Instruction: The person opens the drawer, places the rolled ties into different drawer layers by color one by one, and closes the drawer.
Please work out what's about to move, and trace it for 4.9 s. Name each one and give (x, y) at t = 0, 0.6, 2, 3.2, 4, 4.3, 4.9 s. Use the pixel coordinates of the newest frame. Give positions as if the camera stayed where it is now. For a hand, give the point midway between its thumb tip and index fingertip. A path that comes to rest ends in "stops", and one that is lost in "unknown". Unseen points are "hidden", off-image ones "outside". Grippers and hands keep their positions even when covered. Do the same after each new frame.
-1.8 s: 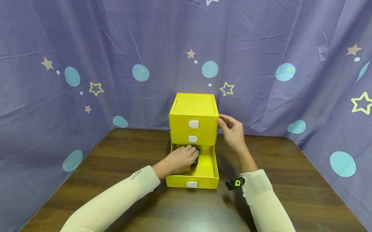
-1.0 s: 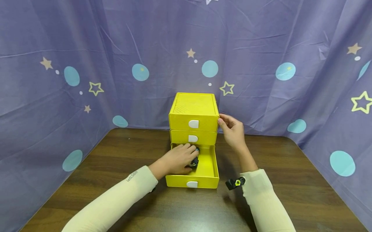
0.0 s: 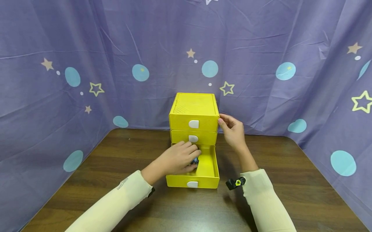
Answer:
left hand: (194, 161) (193, 175) (193, 191) (193, 188) (193, 185) (193, 184) (192, 181)

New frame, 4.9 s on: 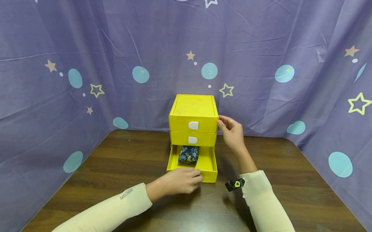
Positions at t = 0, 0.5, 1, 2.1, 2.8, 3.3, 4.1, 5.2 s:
yellow drawer with white handle: (192, 166) (192, 165) (193, 163) (192, 158) (192, 155) stops
left hand: (191, 181) (191, 179) (191, 177) (190, 170) (191, 165) (191, 163) (192, 161) (191, 159)

